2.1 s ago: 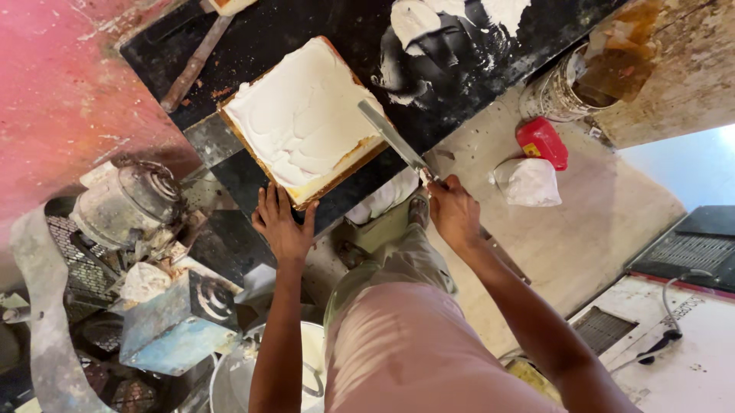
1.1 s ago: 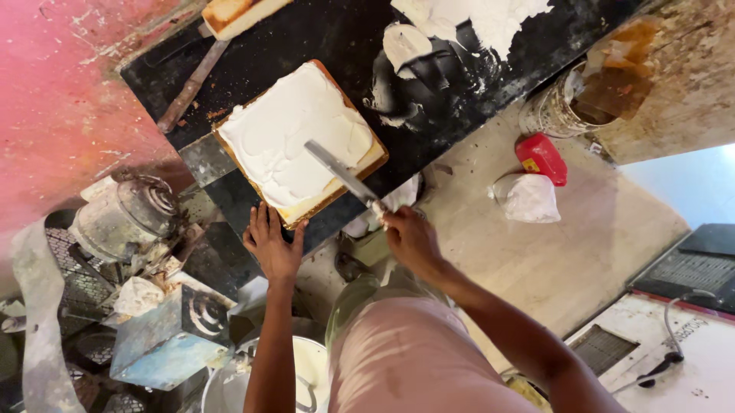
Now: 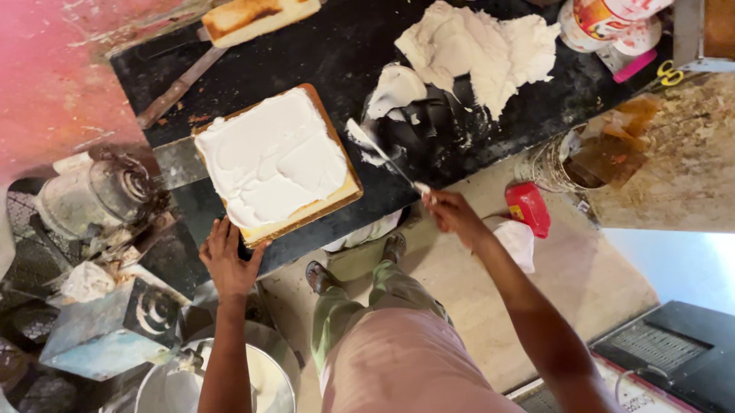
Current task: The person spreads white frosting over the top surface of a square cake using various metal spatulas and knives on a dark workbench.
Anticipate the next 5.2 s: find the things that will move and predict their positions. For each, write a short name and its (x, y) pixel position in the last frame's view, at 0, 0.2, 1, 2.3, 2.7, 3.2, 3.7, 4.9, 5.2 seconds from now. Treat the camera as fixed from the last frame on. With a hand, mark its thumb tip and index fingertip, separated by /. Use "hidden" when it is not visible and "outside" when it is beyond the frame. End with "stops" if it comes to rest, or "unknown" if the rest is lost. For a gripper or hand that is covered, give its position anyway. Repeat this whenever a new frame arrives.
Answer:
long metal icing spatula with wooden handle: (402, 173) (361, 180) (273, 171) (413, 151) (396, 154) (273, 165) (252, 180) (418, 117) (389, 137)
left hand: (268, 242)/(235, 220) (265, 241)/(232, 220) (265, 235)/(233, 213) (263, 236)/(238, 220) (260, 235)/(233, 220) (256, 233)/(228, 215) (252, 231)/(227, 213) (264, 232)/(238, 214) (256, 235)/(231, 220)
right hand: (430, 201)/(426, 204) (388, 212)/(386, 209) (293, 210)/(288, 199) (431, 179)/(432, 175) (419, 171)/(419, 177) (301, 201)/(297, 194) (276, 223)/(269, 208) (426, 154)/(424, 148) (407, 161)/(410, 170)

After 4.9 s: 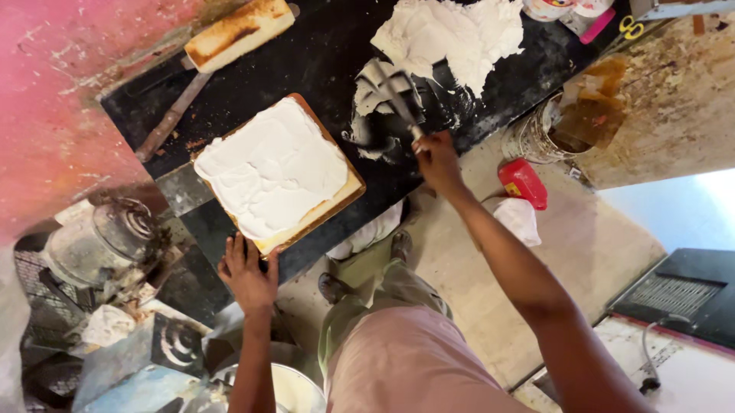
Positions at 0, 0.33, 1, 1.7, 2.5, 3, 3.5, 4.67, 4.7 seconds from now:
long metal icing spatula with wooden handle: (408, 118) (383, 141) (267, 202) (250, 212) (390, 139) (403, 164) (396, 143) (393, 127) (394, 139)
left hand: (275, 249)/(248, 236) (268, 254)/(241, 242) (259, 253)/(228, 239) (258, 252)/(230, 237) (264, 252)/(236, 238) (260, 256)/(231, 241) (262, 260)/(236, 250) (264, 250)/(235, 235) (265, 250)/(236, 235)
right hand: (420, 152)/(418, 147) (404, 162)/(407, 170) (283, 234)/(279, 224) (276, 244)/(266, 231) (404, 178)/(395, 174) (426, 190)/(419, 175) (417, 166)/(409, 151) (414, 147)/(406, 133) (414, 159)/(406, 144)

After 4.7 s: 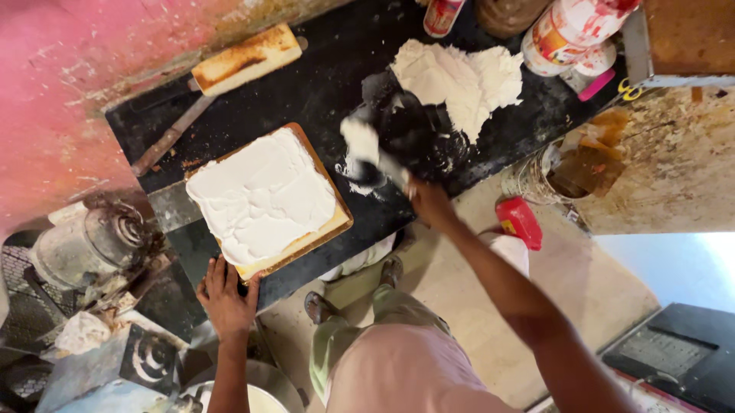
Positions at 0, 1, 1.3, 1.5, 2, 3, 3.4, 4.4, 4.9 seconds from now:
long metal icing spatula with wooden handle: (394, 171) (396, 146) (395, 235) (421, 210) (438, 164) (430, 157) (392, 207) (425, 156) (456, 152)
right hand: (413, 192)/(406, 177) (408, 164)/(405, 156) (410, 257)/(410, 263) (437, 237)/(430, 235) (443, 194)/(439, 177) (444, 201)/(440, 180) (410, 229)/(404, 222) (439, 191)/(434, 184) (473, 176)/(464, 166)

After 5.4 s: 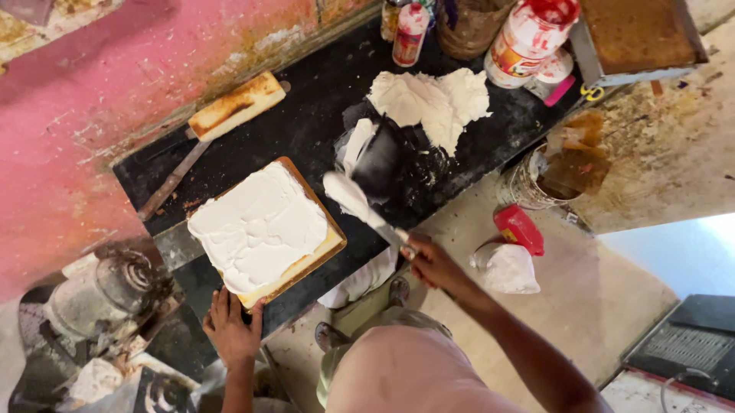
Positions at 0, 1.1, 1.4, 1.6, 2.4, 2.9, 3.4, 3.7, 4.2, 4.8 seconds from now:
long metal icing spatula with wooden handle: (388, 233) (397, 235) (411, 177) (401, 171) (417, 211) (415, 200) (359, 267) (349, 265) (320, 292) (348, 270)
right hand: (410, 257)/(401, 246) (411, 252)/(407, 240) (426, 210)/(422, 196) (415, 203)/(407, 192) (425, 238)/(422, 221) (432, 231)/(427, 225) (398, 289)/(390, 284) (370, 289)/(363, 281) (340, 317)/(338, 314) (365, 300)/(361, 292)

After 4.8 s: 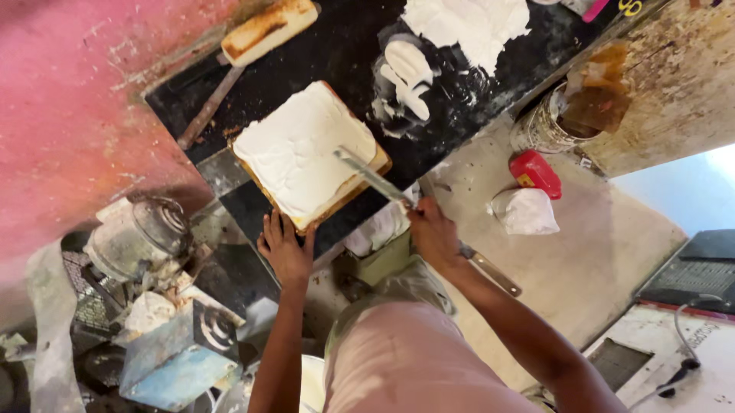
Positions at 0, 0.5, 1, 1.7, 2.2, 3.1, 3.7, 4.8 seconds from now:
long metal icing spatula with wooden handle: (396, 195) (364, 218) (440, 120) (384, 182) (357, 154) (317, 192) (340, 213) (326, 159)
left hand: (313, 225)/(284, 212) (320, 225)/(290, 212) (319, 229)/(290, 217) (309, 226)/(277, 214) (298, 229)/(267, 216) (298, 230)/(266, 217) (300, 233)/(269, 220) (292, 235)/(259, 224)
right hand: (414, 223)/(409, 216) (397, 241)/(392, 236) (452, 140)/(462, 148) (406, 214)/(399, 208) (373, 185)/(369, 179) (340, 214)/(334, 208) (360, 240)/(365, 233) (349, 186)/(346, 180)

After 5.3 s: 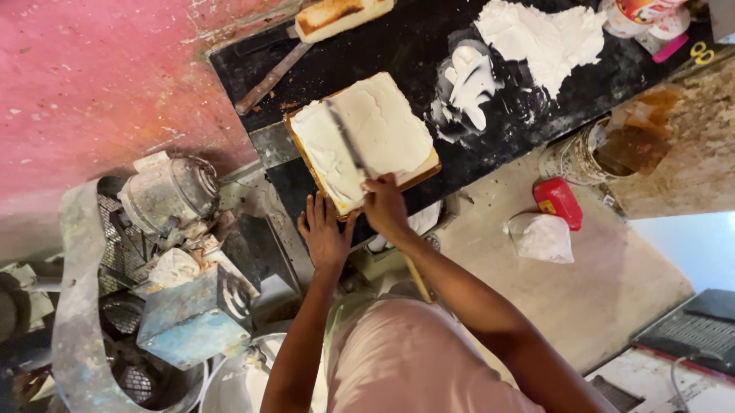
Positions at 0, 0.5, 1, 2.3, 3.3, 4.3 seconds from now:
long metal icing spatula with wooden handle: (359, 164) (381, 155) (413, 131) (459, 150) (392, 199) (498, 103)
right hand: (368, 192)/(364, 185) (390, 189)/(385, 186) (422, 164)/(415, 155) (475, 175)/(475, 174) (402, 232)/(399, 228) (500, 128)/(500, 126)

